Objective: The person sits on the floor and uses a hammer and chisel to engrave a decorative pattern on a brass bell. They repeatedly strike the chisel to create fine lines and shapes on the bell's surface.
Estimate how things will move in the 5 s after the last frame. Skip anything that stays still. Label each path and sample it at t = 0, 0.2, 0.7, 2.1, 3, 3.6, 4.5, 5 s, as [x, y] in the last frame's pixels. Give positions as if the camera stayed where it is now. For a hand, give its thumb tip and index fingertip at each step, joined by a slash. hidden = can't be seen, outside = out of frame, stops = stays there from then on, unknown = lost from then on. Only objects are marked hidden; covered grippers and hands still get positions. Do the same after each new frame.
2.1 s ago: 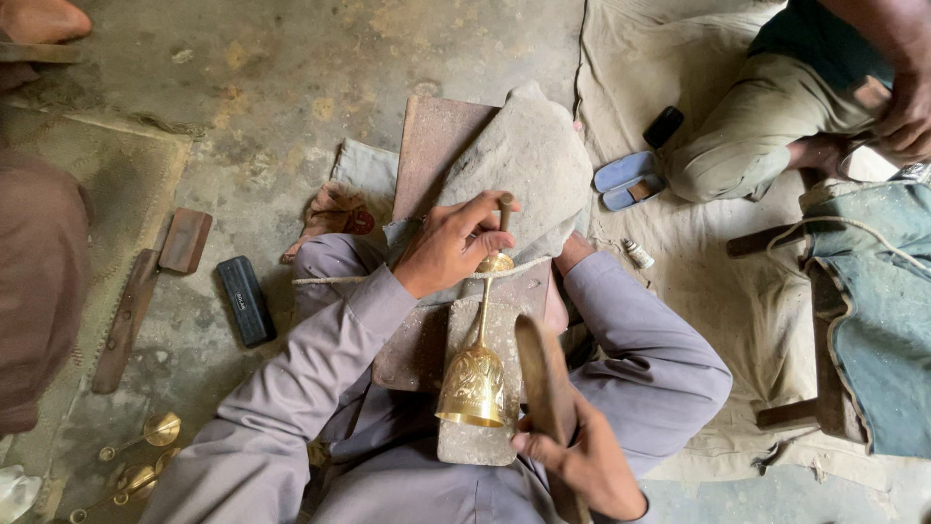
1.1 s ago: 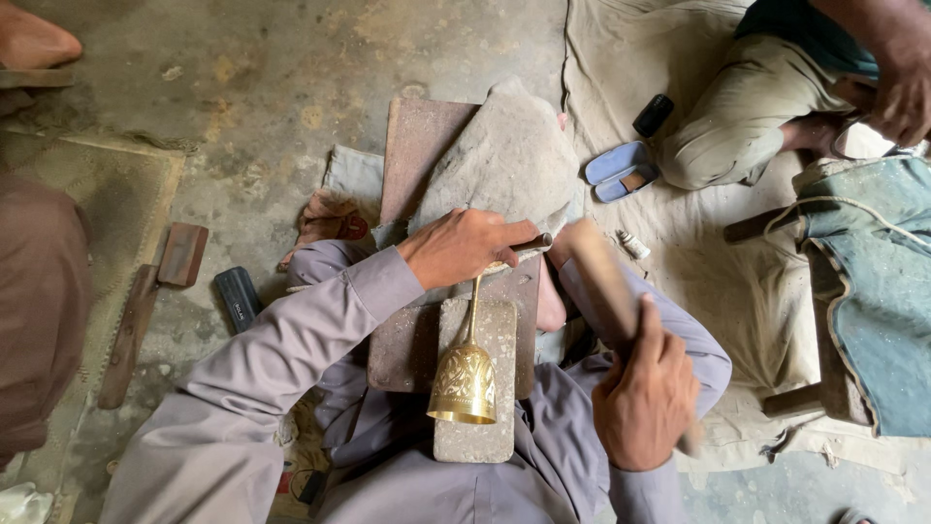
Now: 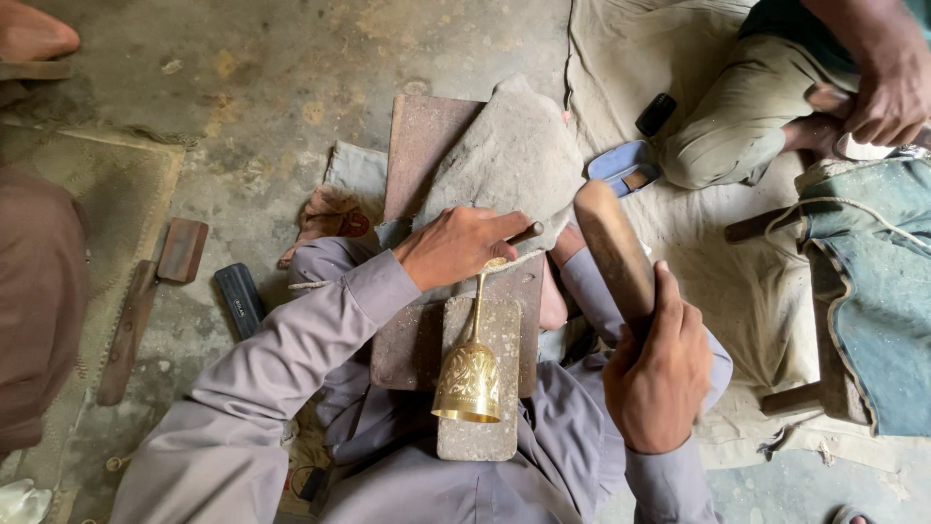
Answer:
small metal chisel: [521, 237] [519, 235] [514, 236] [480, 226] [494, 232] [488, 236] [484, 240] [478, 240]
left hand: [520, 253]/[522, 224] [514, 254]/[518, 224] [515, 254]/[519, 220] [495, 241]/[484, 218] [498, 246]/[497, 224] [497, 249]/[485, 233] [493, 249]/[480, 235] [489, 248]/[480, 233]
right hand: [633, 327]/[668, 264] [636, 326]/[664, 259] [649, 328]/[657, 256] [641, 314]/[623, 236] [658, 291]/[626, 221] [642, 291]/[610, 215] [594, 261]/[577, 202] [598, 261]/[574, 205]

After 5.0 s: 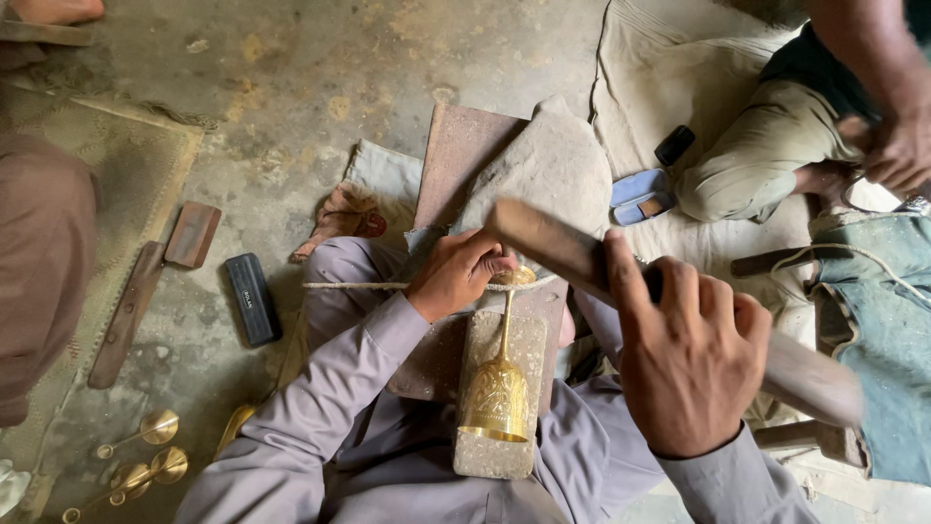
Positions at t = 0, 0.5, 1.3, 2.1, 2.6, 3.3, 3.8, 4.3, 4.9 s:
wooden mallet stick: [673, 309] [626, 340] [559, 381] [554, 386] [683, 331] [679, 323] [674, 330] [674, 339] [675, 343]
small metal chisel: [505, 253] [465, 240] [471, 271] [533, 248] [553, 258] [559, 259] [557, 261] [549, 248] [556, 262]
left hand: [515, 263]/[507, 247] [480, 257]/[468, 255] [477, 293]/[466, 277] [536, 273]/[536, 237] [548, 277]/[559, 245] [552, 280]/[560, 246] [552, 280]/[558, 250] [545, 271]/[557, 230] [542, 278]/[563, 254]
right hand: [636, 288]/[619, 231] [631, 390]/[654, 335] [504, 426]/[522, 378] [533, 417]/[567, 395] [661, 382]/[710, 325] [670, 376]/[705, 315] [668, 377]/[703, 316] [674, 388]/[705, 327] [674, 374]/[711, 305]

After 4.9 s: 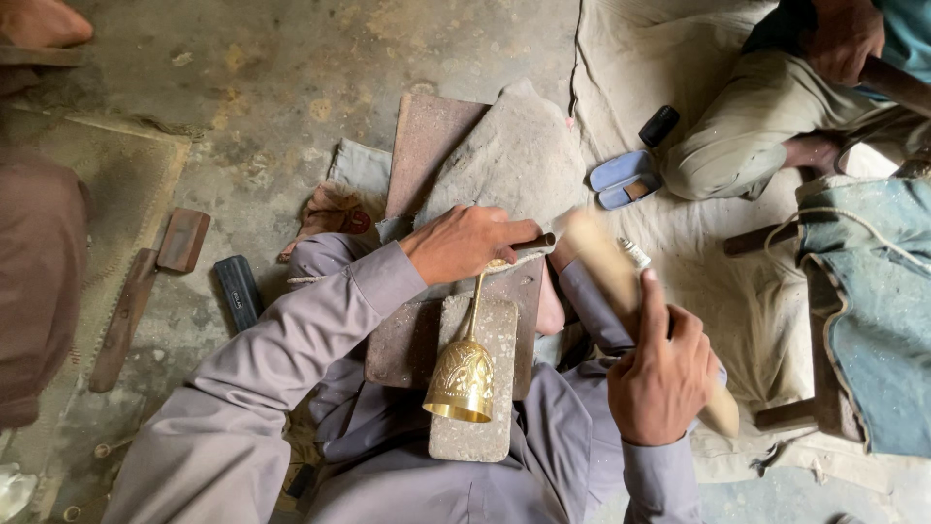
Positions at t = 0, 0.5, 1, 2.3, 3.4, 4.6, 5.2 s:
wooden mallet stick: [646, 317] [660, 289] [662, 298] [669, 251] [678, 280] [662, 259] [507, 399]
small metal chisel: [528, 245] [523, 233] [528, 233] [527, 226] [518, 223] [501, 229] [472, 217]
left hand: [516, 261]/[534, 236] [520, 254]/[526, 223] [522, 255]/[526, 225] [530, 250]/[523, 219] [525, 242]/[517, 214] [511, 247]/[494, 232] [487, 235]/[471, 230]
right hand: [648, 349]/[677, 276] [666, 329]/[672, 247] [670, 324]/[670, 242] [676, 304]/[687, 222] [680, 283]/[670, 223] [659, 245]/[657, 193] [495, 426]/[527, 377]

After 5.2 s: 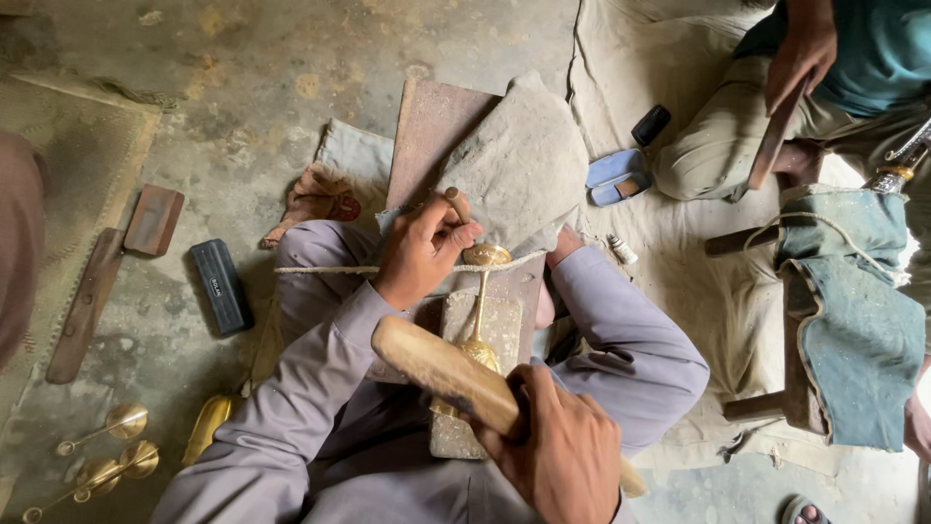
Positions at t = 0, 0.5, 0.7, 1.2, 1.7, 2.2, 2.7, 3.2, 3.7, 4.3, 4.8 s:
wooden mallet stick: [495, 400] [514, 383] [539, 397] [669, 326] [661, 308] [652, 301] [634, 317] [644, 307] [649, 307] [665, 270] [661, 261]
small metal chisel: [460, 210] [467, 208] [506, 218] [554, 255] [548, 249] [547, 249] [546, 245] [543, 244] [529, 232] [503, 223] [504, 224]
engraved brass bell with stem: [477, 354] [460, 369] stops
left hand: [474, 229]/[457, 223] [483, 226]/[470, 211] [514, 246]/[520, 205] [525, 251]/[585, 242] [526, 245]/[588, 239] [523, 250]/[577, 235] [524, 263]/[560, 232] [523, 263]/[554, 232] [521, 250]/[528, 223] [510, 244]/[507, 216] [508, 242]/[506, 211]
right hand: [481, 427]/[515, 378] [489, 431]/[511, 368] [504, 425]/[513, 388] [619, 357]/[670, 324] [618, 338]/[649, 311] [627, 337]/[653, 291] [638, 334]/[649, 286] [646, 334]/[662, 281] [646, 334]/[662, 279] [658, 271]/[647, 219] [659, 261]/[658, 208]

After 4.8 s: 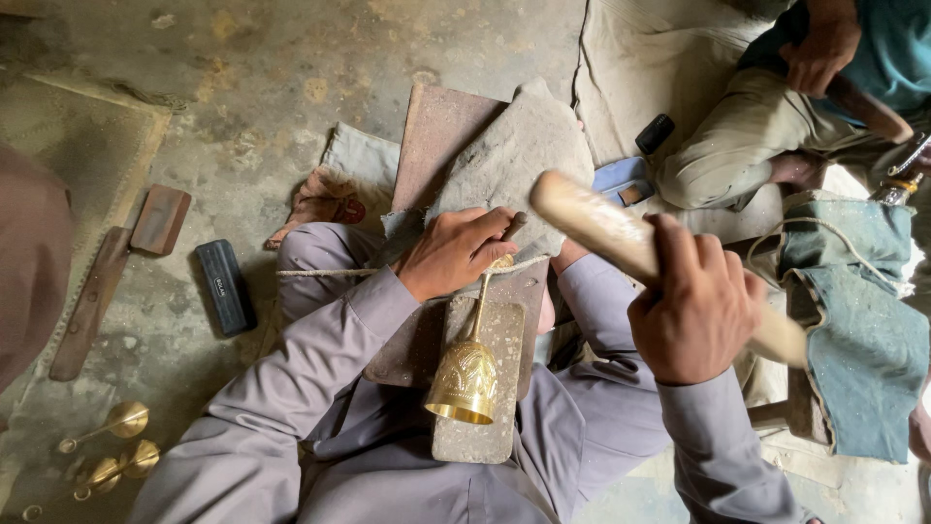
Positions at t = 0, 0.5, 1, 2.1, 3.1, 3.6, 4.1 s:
wooden mallet stick: [669, 271] [658, 258] [660, 282] [656, 259] [681, 281] [656, 317] [505, 398]
small metal chisel: [511, 230] [512, 232] [508, 235] [504, 230] [499, 240] [486, 237] [464, 216]
left hand: [514, 248]/[513, 217] [512, 254]/[518, 220] [508, 254]/[514, 233] [511, 254]/[501, 223] [507, 251]/[499, 232] [506, 246]/[501, 223] [483, 232]/[472, 221]
right hand: [667, 270]/[667, 216] [664, 269]/[673, 216] [656, 273]/[645, 230] [655, 260]/[651, 208] [653, 268]/[639, 219] [622, 304]/[629, 262] [489, 422]/[515, 391]

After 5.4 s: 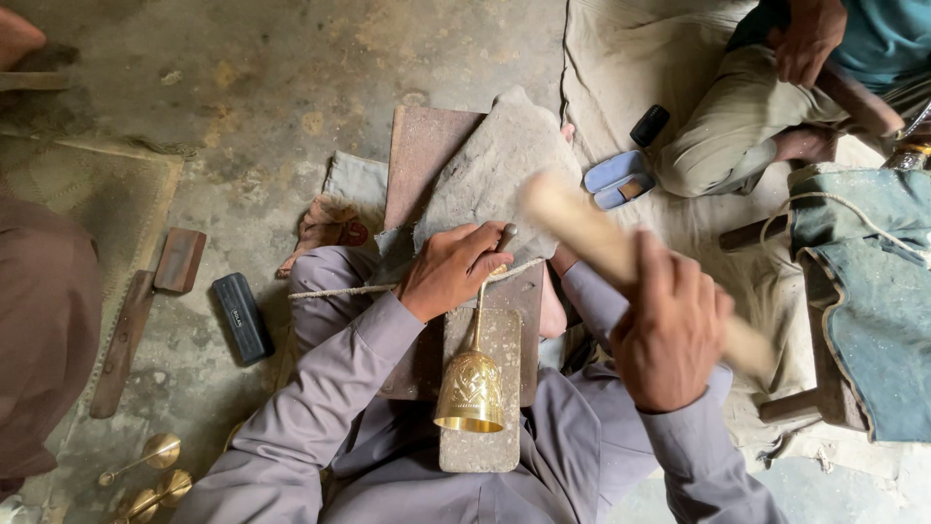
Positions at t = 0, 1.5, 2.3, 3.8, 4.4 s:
wooden mallet stick: [647, 277] [642, 303] [655, 286] [648, 292] [651, 275]
right hand: [645, 289]/[641, 230] [648, 319]/[645, 249] [660, 306]/[670, 257] [646, 304]/[654, 256] [652, 292]/[663, 245]

